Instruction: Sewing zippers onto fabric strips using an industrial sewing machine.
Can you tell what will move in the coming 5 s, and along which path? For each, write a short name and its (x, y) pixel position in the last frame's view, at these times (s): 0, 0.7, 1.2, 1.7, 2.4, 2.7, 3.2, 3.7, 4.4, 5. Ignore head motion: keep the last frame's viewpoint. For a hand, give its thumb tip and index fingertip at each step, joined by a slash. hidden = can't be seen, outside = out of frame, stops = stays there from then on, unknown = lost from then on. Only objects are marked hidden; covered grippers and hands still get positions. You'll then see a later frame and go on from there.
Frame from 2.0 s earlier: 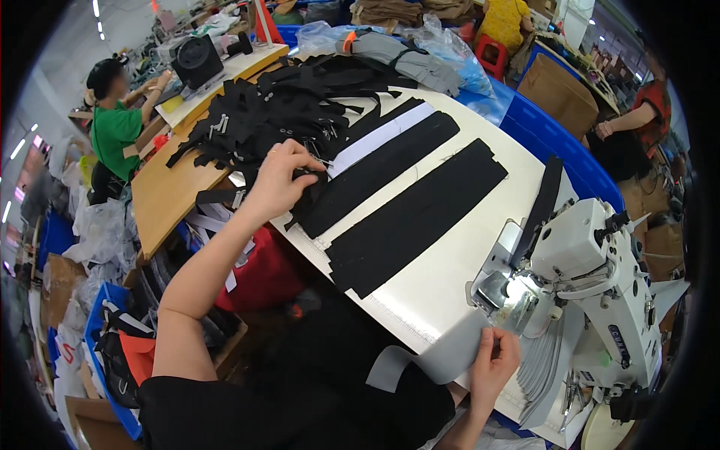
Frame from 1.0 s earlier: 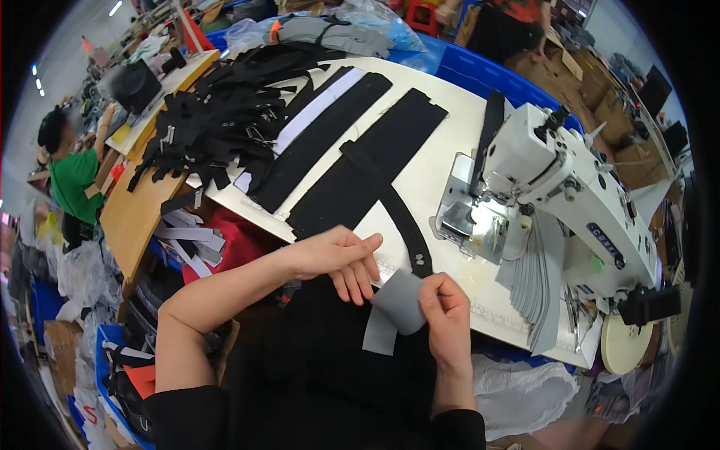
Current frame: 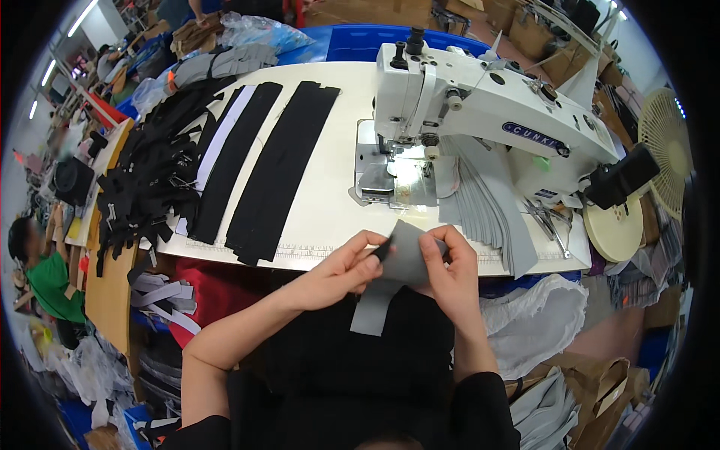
grey fabric strip: (391, 276) (399, 293) (404, 259) (406, 262) (416, 251) (415, 257) (421, 250) (421, 249) (424, 244) (430, 252)
black zipper with silver pulls: (380, 252) (394, 268) (386, 244) (384, 251) (388, 252) (391, 254) (398, 249) (399, 249) (404, 246) (407, 251)
left hand: (380, 276)/(391, 259) (392, 270)/(394, 245) (392, 239)/(394, 227) (392, 233)/(391, 227) (395, 218)/(396, 214) (401, 219)/(401, 218) (388, 221)/(383, 217) (392, 218)/(395, 211) (392, 222)/(397, 214) (326, 153)/(328, 145)
right hand: (422, 238)/(423, 246) (423, 248)/(424, 251) (410, 221)/(422, 207) (402, 222)/(410, 211) (410, 213)/(420, 208) (414, 211)/(422, 209) (413, 200)/(418, 204) (407, 181)/(412, 185) (410, 173)/(418, 170) (405, 180)/(422, 170)

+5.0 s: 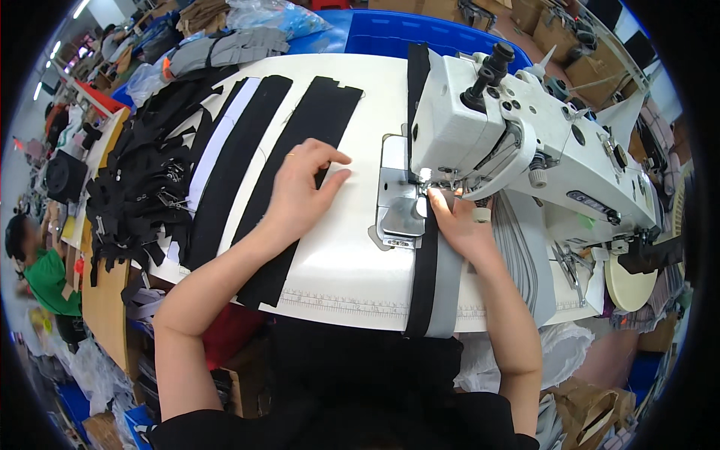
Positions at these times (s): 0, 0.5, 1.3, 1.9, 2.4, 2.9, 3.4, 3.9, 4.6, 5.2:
grey fabric strip: (447, 287) (445, 288) (449, 282) (455, 230) (450, 274) (455, 256) (454, 256) (450, 257) (452, 218) (455, 216)
black zipper with silver pulls: (423, 283) (422, 285) (427, 281) (419, 317) (431, 272) (438, 228) (435, 235) (432, 241) (432, 208) (434, 208)
black fabric strip: (309, 129) (309, 129) (299, 195) (361, 249) (408, 299) (434, 299) (421, 309) (417, 305) (415, 297) (418, 295)
sewn black and grey zipper panel: (417, 77) (417, 74) (418, 59) stops
left hand: (342, 174)/(346, 164) (413, 147)/(417, 148) (343, 132)/(324, 119) (370, 170)/(370, 184) (400, 214)/(398, 229) (411, 273)/(409, 279) (418, 268)/(425, 265) (420, 267)/(417, 264) (401, 242)/(411, 227) (400, 247)/(411, 228)
right hand: (429, 203)/(447, 192) (429, 208)/(450, 186) (435, 195)/(458, 189) (403, 263)/(425, 229) (421, 330)/(443, 309) (429, 284)/(455, 273) (417, 292)/(421, 285) (417, 293)/(419, 295) (422, 239)/(434, 237) (419, 240)/(431, 235)

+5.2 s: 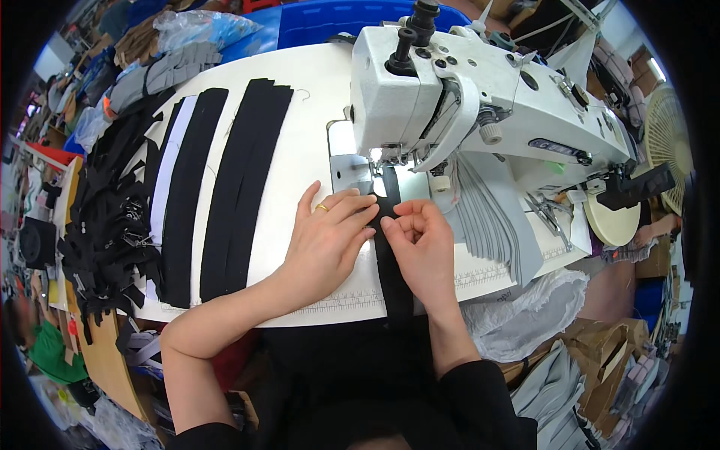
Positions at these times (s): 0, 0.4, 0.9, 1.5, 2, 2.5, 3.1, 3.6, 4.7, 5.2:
grey fabric strip: (415, 189) (418, 301) (421, 303) (423, 302) (423, 304) (422, 304) (418, 302) (419, 262) (418, 248) (417, 262)
black zipper with silver pulls: (391, 186) (391, 185) (391, 187) (392, 191) (390, 188) (392, 192) (390, 187) (394, 268) (394, 261) (398, 271)
black fabric strip: (393, 279) (396, 277) (390, 279) (388, 277) (388, 277) (385, 277) (382, 276) (363, 269) (364, 286) (380, 289)
left hand: (366, 233)/(373, 211) (360, 225)/(368, 199) (361, 203)/(363, 192) (361, 179)/(349, 167) (360, 174)/(352, 160) (358, 173)/(355, 160) (357, 199)/(339, 190) (356, 248)/(360, 259) (371, 337)/(378, 320) (396, 327)/(399, 327)
right hand: (384, 222)/(396, 214) (386, 208)/(402, 213) (386, 220)/(399, 215) (384, 214)/(400, 216) (382, 209)/(403, 209) (381, 208)/(400, 208) (380, 204)/(399, 207) (404, 304)/(415, 306) (388, 329)/(407, 335) (395, 351)/(404, 351)

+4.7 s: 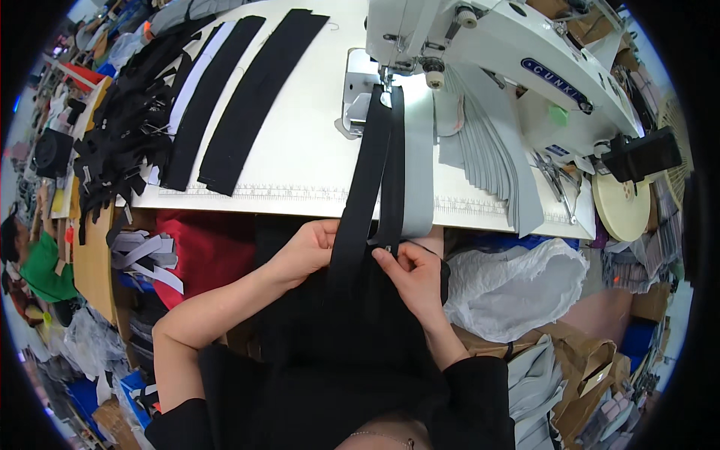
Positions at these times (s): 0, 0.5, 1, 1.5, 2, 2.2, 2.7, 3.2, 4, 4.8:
grey fabric strip: (419, 174) (416, 189) (416, 221) (416, 229) (415, 229) (415, 227) (415, 226) (408, 209) (408, 199) (410, 185)
black zipper with silver pulls: (393, 180) (396, 192) (392, 221) (392, 224) (392, 223) (392, 223) (390, 223) (382, 210) (383, 207) (385, 191)
black fabric strip: (359, 197) (374, 205) (372, 228) (372, 230) (372, 228) (372, 225) (354, 221) (360, 196) (375, 179) (373, 166)
left hand: (356, 251)/(367, 238) (384, 249)/(387, 252) (397, 297)/(394, 291) (399, 304)/(397, 292) (399, 306)/(396, 297) (395, 305)/(392, 294) (384, 234)/(383, 242) (362, 204)/(348, 191) (370, 130)/(381, 125) (371, 129)/(377, 120)
right hand: (376, 253)/(394, 267) (380, 282)/(389, 286) (391, 325)/(393, 331) (390, 331)/(400, 341) (386, 344)/(392, 333) (395, 341)/(395, 334) (391, 347)/(389, 343) (376, 345)/(375, 341) (371, 341)/(364, 334) (372, 314)/(365, 305)

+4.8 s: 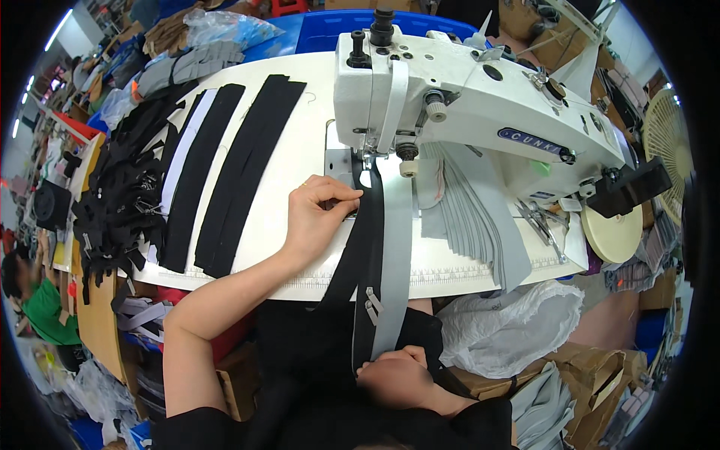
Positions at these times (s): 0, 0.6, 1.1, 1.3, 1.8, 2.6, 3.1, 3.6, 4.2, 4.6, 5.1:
grey fabric strip: (396, 253) (399, 225) (402, 214) (401, 212) (400, 203) (397, 196) (390, 182) hidden hidden hidden hidden
black zipper with silver pulls: (372, 261) (375, 228) (379, 220) (378, 219) (379, 208) (378, 194) (377, 182) hidden hidden hidden hidden
black fabric strip: (358, 242) (359, 231) (364, 223) (367, 221) (367, 210) (368, 195) (368, 178) hidden hidden hidden (300, 86)
grey fabric strip: (502, 214) (502, 214) (502, 214) (502, 214) (502, 214) (502, 214) (502, 214) (502, 214) (492, 194) (497, 189) (431, 218)
left hand: (353, 204)/(358, 196) (353, 205)/(357, 196) (351, 206)/(358, 196) (349, 210)/(362, 198) (348, 207)/(364, 192) (351, 211)/(361, 195) (358, 209)/(363, 198) (360, 210)/(361, 202) (365, 211)/(364, 207) (366, 209)/(366, 202) (433, 233)/(440, 229)
right hand: (369, 375)/(361, 370) (372, 337)/(371, 330) (375, 295)/(378, 288) (376, 291)/(379, 283) (376, 263)/(379, 258) (375, 234)/(375, 225) (377, 229)/(379, 220) (376, 230)/(378, 221) (487, 218)/(496, 211) (505, 212)/(505, 212) (387, 317)/(394, 318)

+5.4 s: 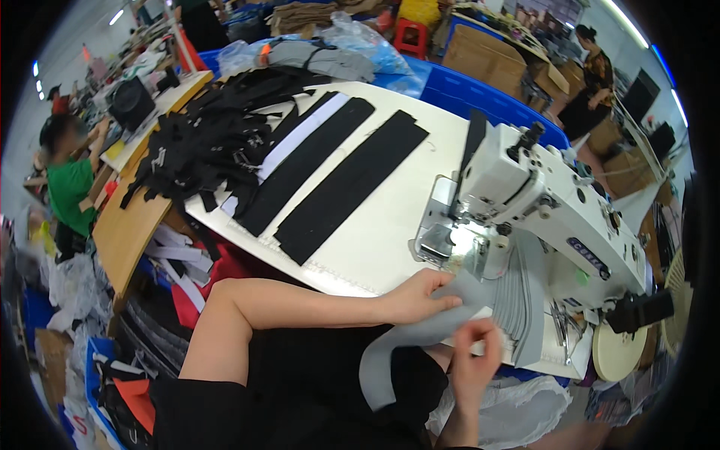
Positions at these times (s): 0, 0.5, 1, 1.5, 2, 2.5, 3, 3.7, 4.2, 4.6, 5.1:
grey fabric strip: (422, 331) (423, 335) (422, 336) (382, 321) (393, 329) (436, 325) (450, 334) (466, 333) (462, 327) (460, 335) (456, 336)
black zipper with silver pulls: hidden hidden (255, 110) (351, 189) (451, 207) (378, 394) (430, 318) (437, 322) (435, 328) (437, 325) (437, 322)
left hand: (458, 303)/(464, 299) (406, 227)/(406, 229) (256, 117)/(257, 109) (387, 211)/(387, 202) (441, 231)/(439, 218) (416, 408)/(404, 418) (431, 321)/(426, 317) (438, 321)/(437, 312) (442, 309)/(445, 301) (442, 311)/(446, 303) (447, 307)/(452, 297)
right hand: (441, 342)/(453, 334) (467, 285)/(473, 288) (467, 285)/(474, 289) (422, 290)/(430, 292) (453, 296)/(457, 298) (486, 308)/(483, 308) (470, 314)/(470, 314) (462, 320)/(472, 307) (461, 318)/(474, 311) (462, 309)/(473, 311) (463, 302)/(475, 304)

